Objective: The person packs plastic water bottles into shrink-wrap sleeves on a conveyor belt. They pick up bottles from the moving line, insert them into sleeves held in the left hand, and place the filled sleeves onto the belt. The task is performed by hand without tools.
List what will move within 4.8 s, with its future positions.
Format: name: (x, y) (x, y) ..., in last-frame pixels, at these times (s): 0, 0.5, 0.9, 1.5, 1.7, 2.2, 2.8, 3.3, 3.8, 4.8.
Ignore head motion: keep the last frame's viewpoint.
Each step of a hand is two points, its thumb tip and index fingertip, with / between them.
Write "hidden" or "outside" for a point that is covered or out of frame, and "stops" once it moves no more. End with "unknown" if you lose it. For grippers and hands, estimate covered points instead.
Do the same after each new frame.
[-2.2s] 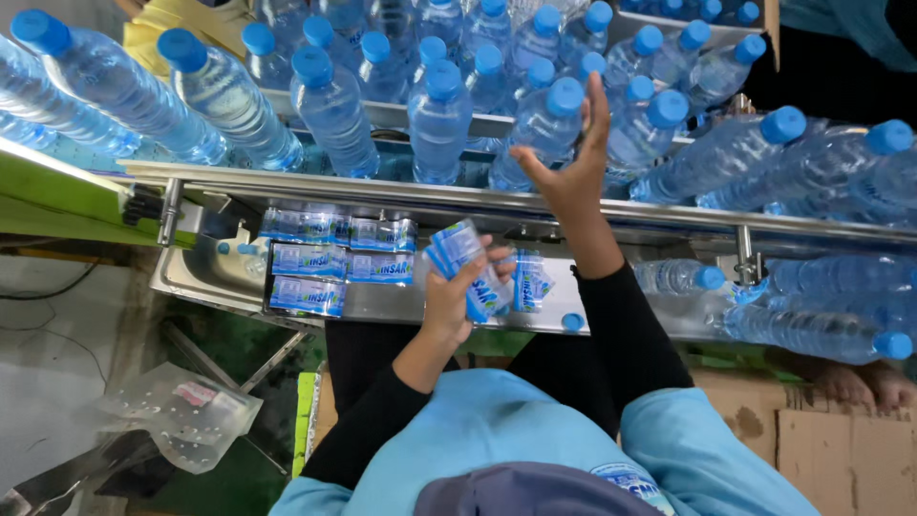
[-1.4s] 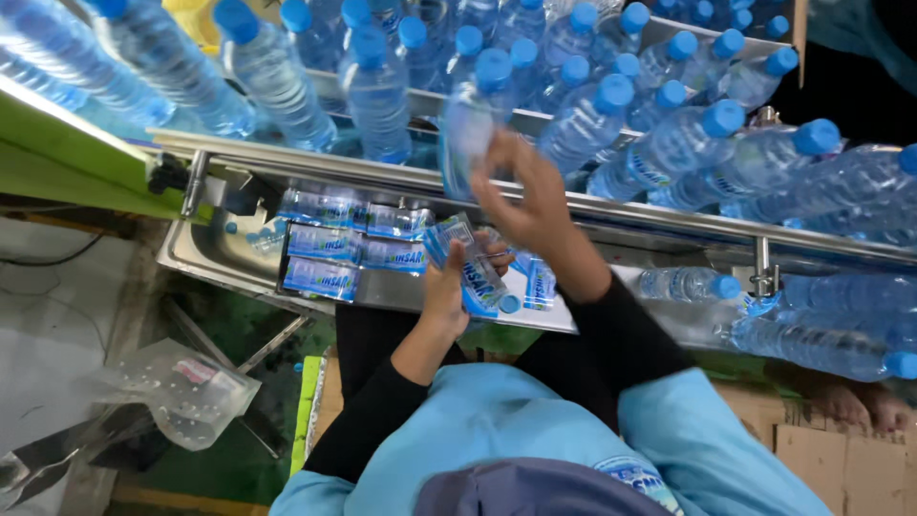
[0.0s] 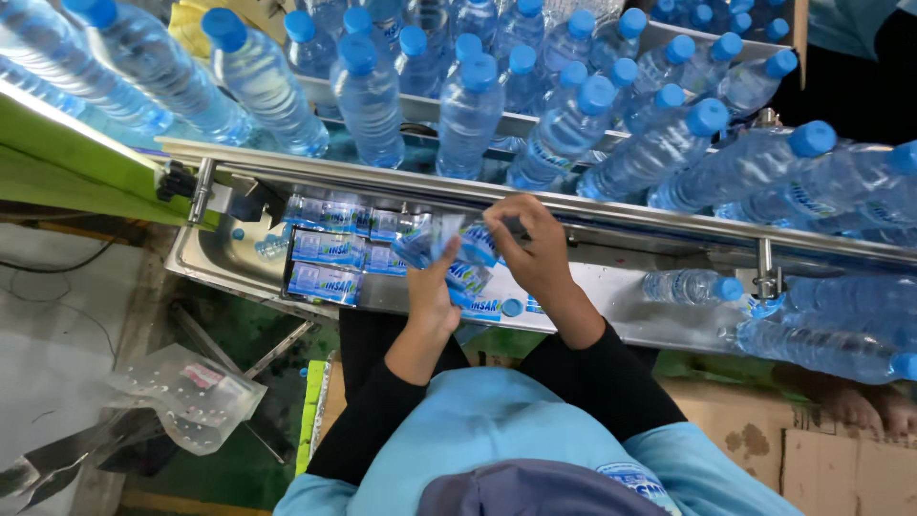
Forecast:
stack of blue label sleeves: (441, 261) (481, 274) (470, 273) (488, 269) (499, 274) (450, 258) (459, 266) (491, 281) (509, 280) (504, 276)
blue label sleeve: (477, 241) (617, 96) (617, 110) (680, 161) (680, 161) (680, 161) (680, 161) (680, 161) hidden hidden
blue label sleeve: hidden hidden hidden hidden hidden (464, 229) (511, 230) (669, 115) (738, 121) (831, 169)
left hand: (462, 238)/(448, 231) (472, 247)/(498, 254) (474, 251)/(489, 252) (508, 255)/(507, 253) (510, 253)/(509, 263) (469, 248)/(457, 237) (482, 249)/(476, 236) (509, 267)/(521, 255) (525, 269)/(537, 252) (498, 245)/(526, 258)
right hand: (492, 216)/(488, 217) (612, 120)/(610, 123) (614, 95)/(614, 98) (634, 193)/(731, 161) (512, 275)/(514, 258) (478, 246)/(482, 226) (524, 238)/(531, 235) (664, 152)/(664, 153) (705, 125)/(716, 125) (565, 231)/(576, 219)

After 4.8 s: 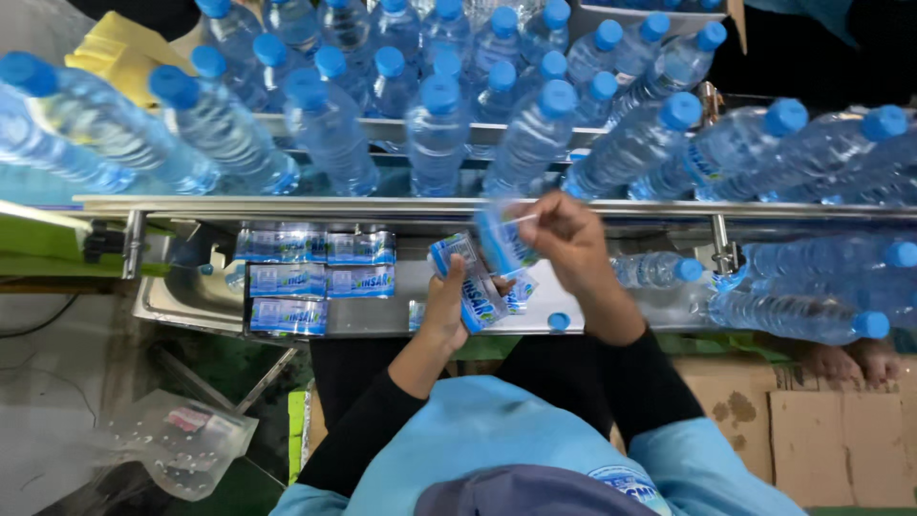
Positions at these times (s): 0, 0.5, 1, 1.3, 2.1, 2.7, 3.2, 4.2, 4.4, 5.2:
stack of blue label sleeves: (467, 282) (452, 274) (462, 272) (460, 277) (465, 275) (448, 282) (467, 278) (471, 285) (471, 286) (486, 288)
blue label sleeve: (503, 236) (515, 126) (558, 152) (558, 152) (558, 152) (558, 152) hidden hidden hidden hidden
blue label sleeve: hidden hidden (464, 241) (537, 103) (681, 171) (681, 171) (681, 171) hidden hidden hidden
blue label sleeve: hidden hidden hidden hidden (481, 261) (495, 97) (553, 154) hidden hidden hidden
blue label sleeve: hidden hidden hidden hidden hidden hidden (475, 255) (648, 96) (636, 124) (715, 155)
left hand: (455, 253)/(488, 261) (464, 261)/(468, 235) (472, 249)/(476, 254) (453, 249)/(479, 246) (471, 254)/(471, 251) (455, 263)/(467, 254) (473, 256)/(474, 254) (476, 262)/(494, 258) (477, 262)/(492, 258) (509, 268)/(515, 269)
right hand: (516, 233)/(524, 219) (483, 132)/(532, 72) (497, 254)/(503, 248) (556, 117)/(564, 119) (492, 257)/(499, 259) (489, 107)/(507, 64) (483, 264)/(493, 259) (630, 107)/(634, 112) (660, 113)/(751, 88) (571, 253)/(619, 200)

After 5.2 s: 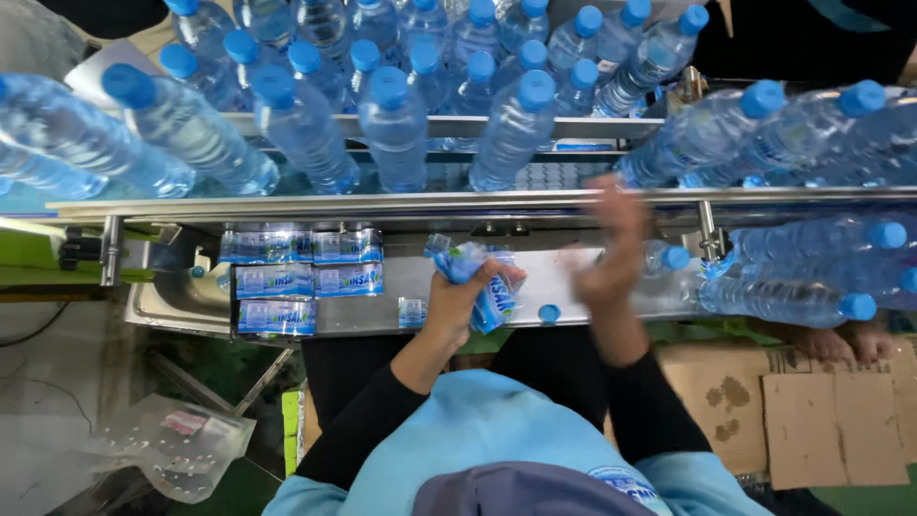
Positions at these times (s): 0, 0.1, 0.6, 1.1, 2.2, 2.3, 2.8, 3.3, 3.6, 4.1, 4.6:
stack of blue label sleeves: (474, 282) (469, 280) (440, 278) (432, 273) (444, 279) (449, 277) (474, 276) (490, 250) (491, 265) (491, 267) (479, 260)
blue label sleeve: hidden hidden (413, 96) (471, 117) hidden hidden hidden hidden hidden hidden hidden
blue label sleeve: hidden hidden hidden hidden (539, 66) (555, 50) hidden hidden hidden hidden hidden
blue label sleeve: hidden hidden hidden hidden hidden hidden hidden hidden (496, 240) (600, 127) (636, 42)
left hand: (496, 262)/(503, 263) (490, 258)/(488, 261) (413, 254)/(456, 249) (448, 259)/(448, 233) (425, 250)/(469, 250) (431, 250)/(473, 250) (463, 248)/(497, 255) (512, 240)/(512, 220) (508, 251)/(512, 264) (495, 243)/(517, 249) (492, 243)/(504, 237)
right hand: (556, 245)/(603, 190) (482, 283)/(515, 215) (433, 117)/(432, 124) (441, 131)/(510, 68) (527, 79)/(519, 90) (566, 79)/(563, 81) (591, 94)/(611, 67) (546, 132)/(648, 60) (527, 266)/(549, 225) (587, 171)/(601, 160) (619, 73)/(623, 75)

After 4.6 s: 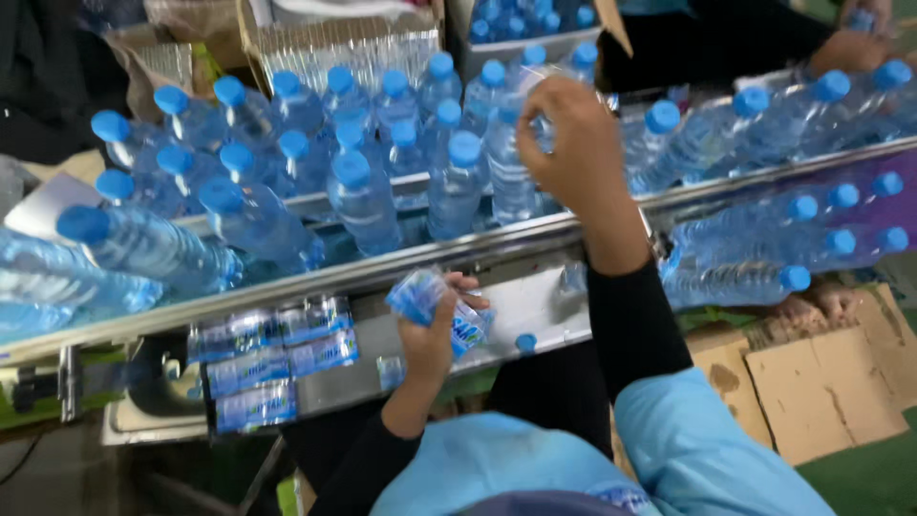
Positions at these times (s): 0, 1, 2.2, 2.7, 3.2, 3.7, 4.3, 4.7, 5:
stack of blue label sleeves: (441, 310) (494, 297) (512, 296) (502, 292) (497, 301) (473, 303) (492, 295) (486, 300) (475, 306)
blue label sleeve: hidden hidden (719, 105) (723, 158) (723, 158) hidden hidden hidden hidden
blue label sleeve: hidden hidden hidden hidden (548, 247) (543, 150) (597, 172) hidden hidden
blue label sleeve: hidden hidden hidden hidden hidden hidden (497, 274) (607, 128) (618, 126)
left hand: (449, 291)/(461, 282) (514, 282)/(527, 264) (509, 266)/(536, 273) (522, 276)/(525, 268) (491, 274)/(518, 275) (489, 294)/(497, 276) (504, 274)/(503, 278) (482, 275)/(506, 268) (470, 280)/(494, 276)
right hand: (526, 121)/(529, 122) (596, 158)/(595, 156) (652, 117)/(659, 118) (662, 174)/(777, 146) (569, 237)/(572, 228) (532, 159)/(550, 118) (520, 280)/(527, 274) (602, 128)/(608, 131) (605, 125)/(615, 102)

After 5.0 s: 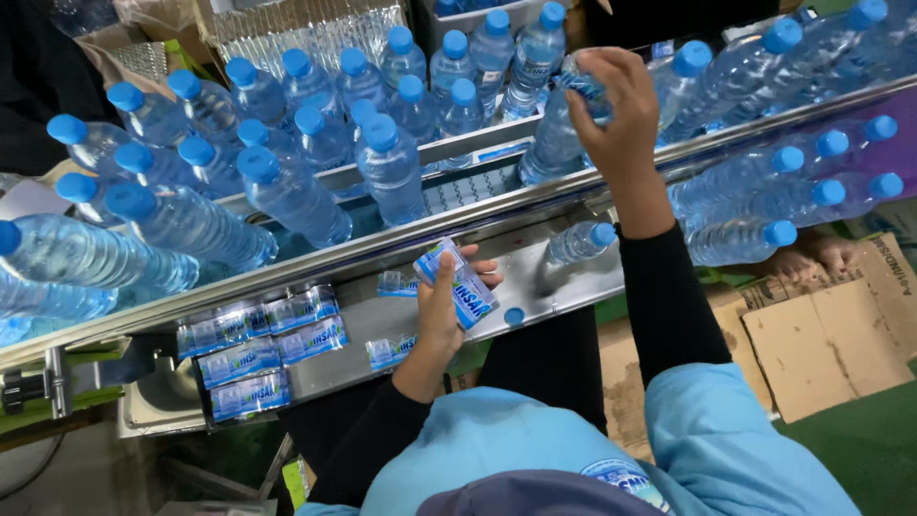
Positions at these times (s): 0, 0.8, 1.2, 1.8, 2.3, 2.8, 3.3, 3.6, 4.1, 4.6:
stack of blue label sleeves: (456, 282) (468, 282) (458, 289) (424, 292) (444, 283) (424, 288) (411, 287) (378, 294) (364, 290) (390, 289)
blue label sleeve: (585, 83) (666, 91) hidden hidden hidden hidden hidden hidden hidden hidden
blue label sleeve: hidden hidden hidden (443, 139) (493, 151) hidden hidden hidden hidden hidden
blue label sleeve: hidden hidden hidden hidden (470, 254) (472, 131) (508, 153) hidden hidden hidden
blue label sleeve: hidden hidden hidden hidden hidden hidden (438, 256) (293, 144) (358, 164) (416, 180)
left hand: (448, 257)/(475, 251) (481, 271)/(487, 249) (467, 261)/(473, 267) (434, 282)/(440, 258) (433, 262)/(450, 259) (434, 276)/(441, 251) (414, 259)/(430, 259) (353, 269)/(390, 257) (371, 275)/(362, 250) (379, 272)/(394, 266)
right hand: (572, 84)/(578, 57) (634, 111)/(737, 47) (500, 256)/(519, 230) (417, 166)/(454, 78) (481, 238)/(487, 236) (447, 157)/(495, 74) (449, 249)/(460, 242) (295, 185)/(306, 176) (332, 190)/(368, 98) (404, 274)/(412, 266)

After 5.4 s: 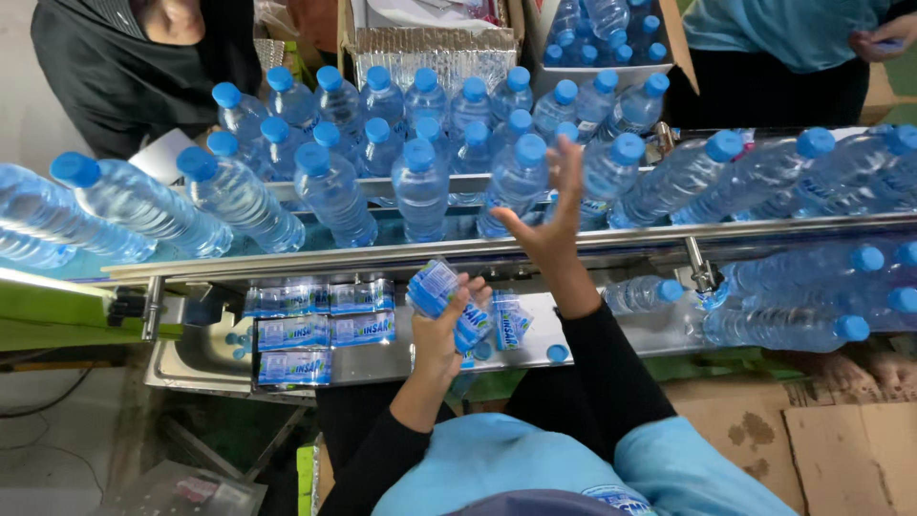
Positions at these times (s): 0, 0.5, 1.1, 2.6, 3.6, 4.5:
stack of blue label sleeves: (450, 302) (464, 327) (435, 309) (479, 305) (468, 309) (480, 310)
blue label sleeve: (519, 178) (559, 196) hidden hidden hidden hidden
blue label sleeve: hidden (442, 295) (472, 169) hidden hidden hidden
left hand: (468, 293)/(466, 276) (451, 290)/(451, 291) (448, 296)/(450, 277) (478, 286)/(495, 286) (468, 282)/(483, 283) (486, 294)/(499, 283)
right hand: (492, 206)/(576, 146) (450, 298)/(456, 293) (453, 175)/(487, 126) (566, 145)/(569, 138) (544, 146)/(544, 151) (598, 169)/(635, 127)

